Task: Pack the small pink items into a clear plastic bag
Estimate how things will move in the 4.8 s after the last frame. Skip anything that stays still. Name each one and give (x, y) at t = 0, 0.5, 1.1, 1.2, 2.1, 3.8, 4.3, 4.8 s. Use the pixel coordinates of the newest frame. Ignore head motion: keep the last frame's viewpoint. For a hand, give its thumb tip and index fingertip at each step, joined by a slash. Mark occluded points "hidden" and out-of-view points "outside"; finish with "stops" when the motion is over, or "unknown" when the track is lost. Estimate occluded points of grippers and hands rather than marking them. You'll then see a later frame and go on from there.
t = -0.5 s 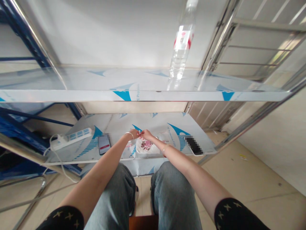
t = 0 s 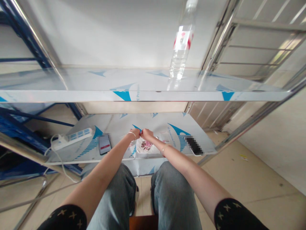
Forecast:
left hand: (139, 135)/(139, 135) (139, 131)/(138, 132) (137, 131)/(139, 132) (138, 132)/(139, 133) (142, 136)/(143, 132) (142, 139)/(141, 133) stops
right hand: (139, 134)/(140, 135) (140, 133)/(143, 134) (140, 132)/(141, 134) (140, 132)/(141, 134) (143, 133)/(143, 132) (147, 142)/(150, 141) unknown

